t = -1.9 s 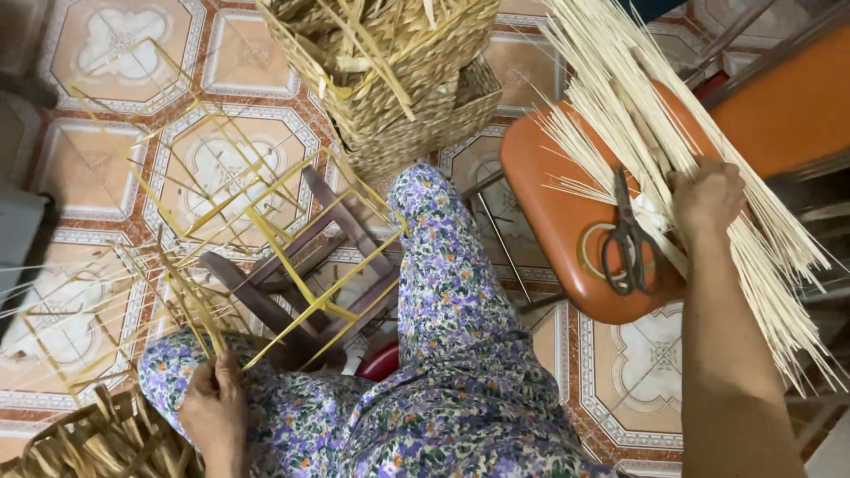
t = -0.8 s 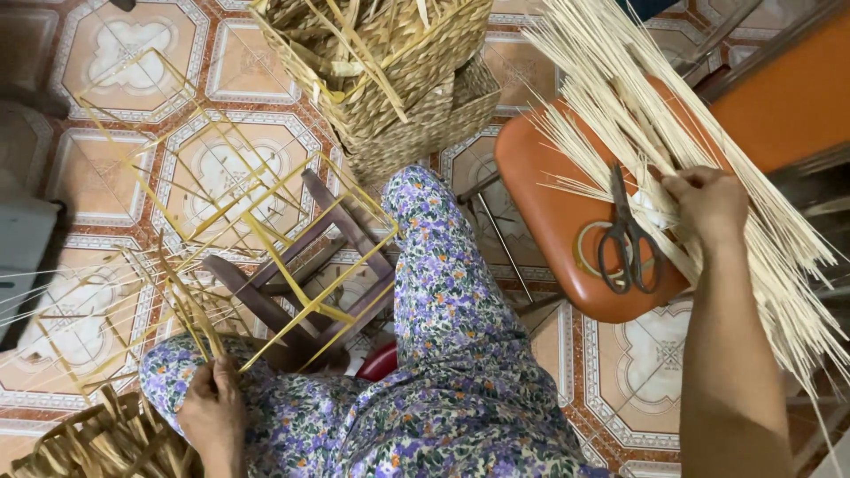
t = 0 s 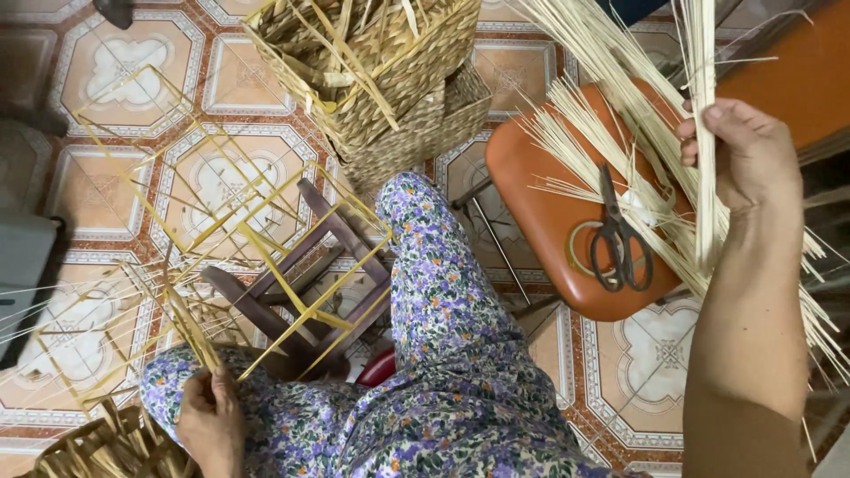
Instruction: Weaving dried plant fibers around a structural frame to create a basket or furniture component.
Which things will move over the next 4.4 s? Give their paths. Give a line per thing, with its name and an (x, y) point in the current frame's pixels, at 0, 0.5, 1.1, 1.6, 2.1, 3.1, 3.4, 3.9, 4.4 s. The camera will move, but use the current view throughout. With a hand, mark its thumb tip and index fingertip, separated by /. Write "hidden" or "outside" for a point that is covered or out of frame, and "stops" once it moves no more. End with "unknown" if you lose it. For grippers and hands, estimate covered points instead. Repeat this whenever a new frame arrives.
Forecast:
tied bundle of pale reeds: (703, 106) (693, 129) (620, 135) (236, 217) (305, 155) (279, 253) (238, 270) (173, 298) (208, 295)
flat tan fiber strip: (189, 323) (192, 324) (210, 352) stops
left hand: (219, 370)/(217, 374) (223, 370)/(207, 368) (200, 377)/(159, 379) (257, 360)/(249, 337) (309, 348)/(311, 326) (283, 285)/(287, 256) (238, 286)/(254, 255) (153, 312)/(165, 282) (247, 291)/(242, 279)
right hand: (708, 108)/(694, 110) (694, 145)/(688, 146) (617, 187)/(605, 176) (330, 293)/(312, 279) (365, 269)/(350, 269) (347, 315)/(337, 318) (351, 335)/(347, 341) (348, 335)/(337, 335) (230, 274)/(223, 269)

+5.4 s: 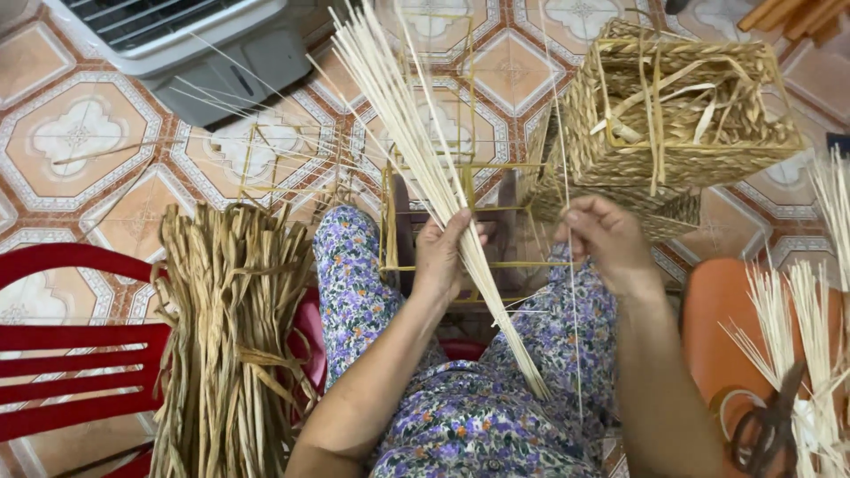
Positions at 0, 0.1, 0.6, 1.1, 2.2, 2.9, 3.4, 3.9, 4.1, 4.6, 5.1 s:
tied bundle of pale reeds: (436, 193) (434, 193) (427, 190) (433, 183) (433, 198) (432, 204) stops
single thin pale reed: (567, 206) (617, 186) outside outside hidden hidden hidden hidden hidden hidden hidden
small bunch of pale reeds: hidden hidden hidden hidden hidden (499, 208) (493, 210) (498, 214) (499, 208) (489, 197) (477, 199)
left hand: (468, 213)/(468, 212) (464, 213)/(465, 214) (453, 209)/(453, 211) (461, 208)/(459, 210) (470, 228)/(467, 222) (464, 229)/(464, 222) (462, 231)/(460, 223) (467, 234)/(464, 228) stops
right hand: (572, 214)/(566, 215) (623, 199)/(616, 197) outside outside (488, 245)/(486, 249) (483, 242)/(481, 238) (488, 241)/(487, 246) (480, 248)/(478, 243) (481, 246)/(480, 242) (492, 235)/(494, 237) (487, 243)/(487, 246)

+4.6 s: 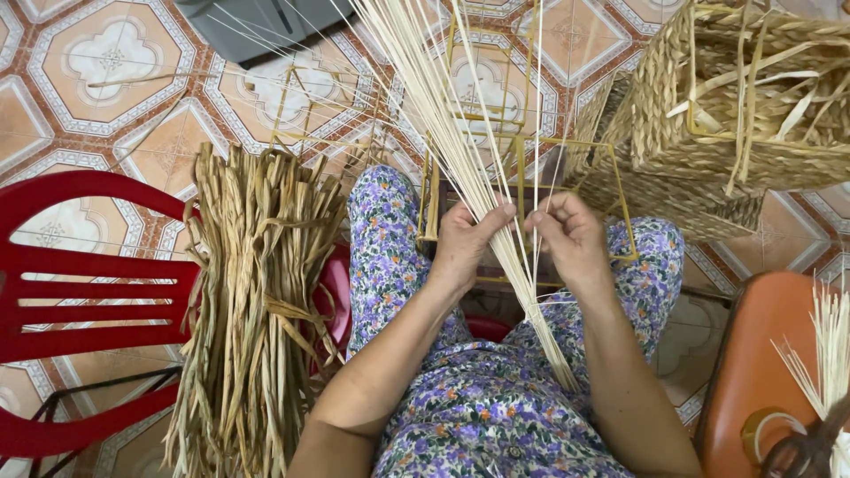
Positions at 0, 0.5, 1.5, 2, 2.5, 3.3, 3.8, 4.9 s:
small bunch of pale reeds: (539, 173) (525, 173) (586, 167) (578, 168) (567, 169) stops
right hand: (536, 215)/(537, 217) (529, 222)/(528, 225) (526, 223)/(527, 221) (521, 225)/(522, 221) (516, 227)/(517, 219) (524, 217)/(522, 215) (517, 224)/(516, 219) (525, 218)/(522, 218)

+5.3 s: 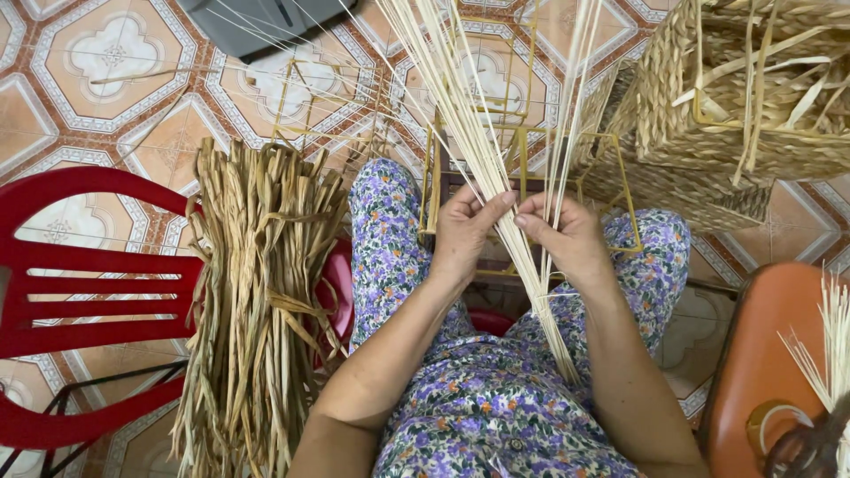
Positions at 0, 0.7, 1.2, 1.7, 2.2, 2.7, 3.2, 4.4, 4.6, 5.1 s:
tied bundle of pale reeds: (487, 179) (480, 180) (480, 180) (480, 180) (484, 181) (487, 183) (511, 164) (820, 291) outside outside
small bunch of pale reeds: (562, 159) (574, 160) (570, 160) (568, 160) (574, 161) (576, 158) (600, 96) hidden hidden outside
left hand: (507, 198)/(508, 185) (501, 196)/(501, 188) (504, 197)/(506, 190) (502, 196)/(504, 191) (507, 197)/(508, 190) (508, 196)/(520, 200) (537, 197)/(550, 205) (617, 228)/(616, 202) (557, 217)/(556, 196) (526, 231)/(524, 215)
right hand: (522, 219)/(523, 210) (532, 211)/(532, 212) (529, 210)/(525, 210) (532, 210)/(533, 211) (530, 211)/(528, 208) (563, 196)/(546, 197) (613, 82)/(588, 115) (829, 392)/(825, 390) outside outside

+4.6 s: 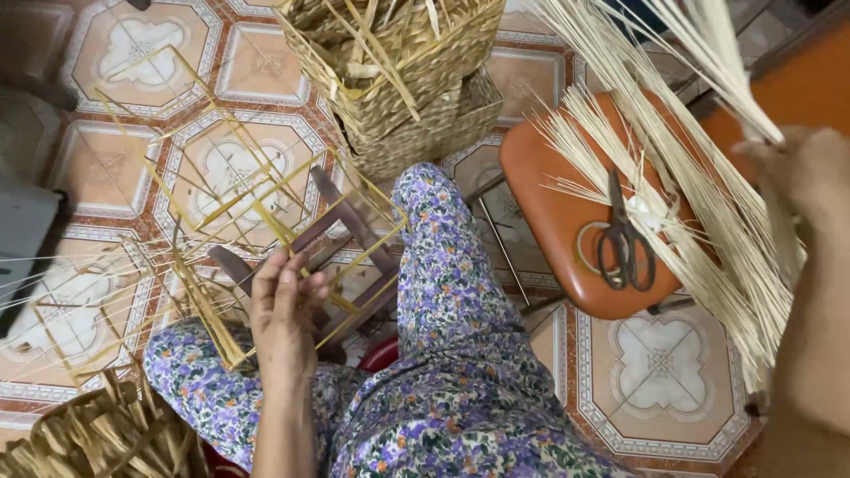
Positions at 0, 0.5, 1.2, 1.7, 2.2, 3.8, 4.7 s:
tied bundle of pale reeds: (750, 119) (538, 34) (538, 34) (538, 34) (538, 34) (538, 34) hidden
small bunch of pale reeds: hidden (652, 122) (418, 43) (390, 36) hidden (414, 47) hidden
single pale reed stick: hidden hidden hidden hidden hidden (411, 26) (308, 161)
yellow wire basket frame: (292, 259) (292, 259) (289, 246) (280, 244) (269, 243) (285, 244) (277, 232)
left hand: (289, 273)/(286, 253) (289, 297)/(287, 282) (287, 337)/(289, 320) (268, 350)/(273, 336) (197, 375)/(199, 362) (239, 340)/(248, 350) (231, 325)/(230, 327)
right hand: (727, 153)/(749, 151) (657, 151)/(641, 165) (386, 9)/(379, 9) (365, 21)/outside unknown

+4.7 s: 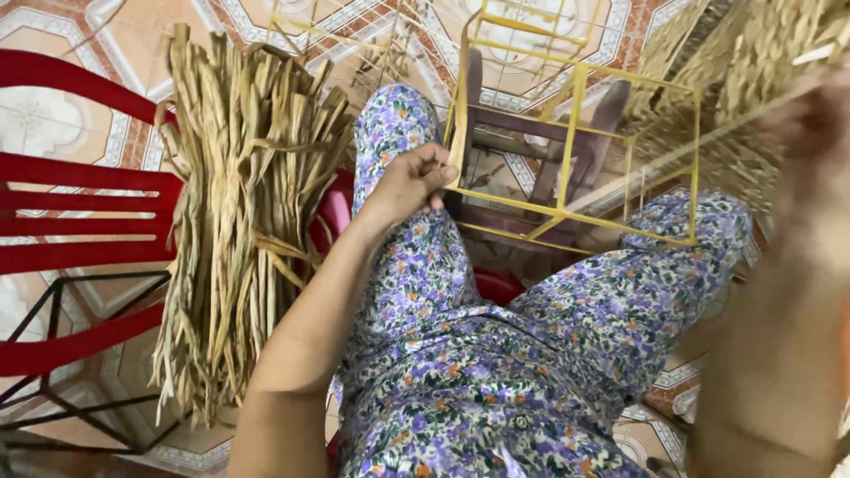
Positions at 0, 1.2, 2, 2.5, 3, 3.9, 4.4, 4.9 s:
single pale reed stick: (704, 139) (462, 153) (474, 148) (454, 159) (453, 157) (454, 152) (455, 154) (438, 120)
yellow wire basket frame: (571, 146) (570, 149) (572, 149) (569, 153) (571, 147) (569, 148) (569, 153) (547, 158)
flat tan fiber strip: (460, 113) (449, 128) (449, 141) (505, 148) (529, 244) (480, 208) (550, 115) (499, 112)
left hand: (454, 169)/(451, 169) (454, 166)/(440, 153) (454, 173)/(460, 128) (455, 178)/(457, 180) (452, 201)/(456, 179) (465, 176)/(455, 173) (462, 190)/(463, 177) (457, 190)/(455, 197)
right hand: (795, 80)/(774, 80) (469, 155)/(470, 149) (454, 186)/(454, 151) (478, 200)/(475, 199) (508, 221)/(497, 233) (491, 217)/(484, 221) (568, 99)/(533, 103) outside

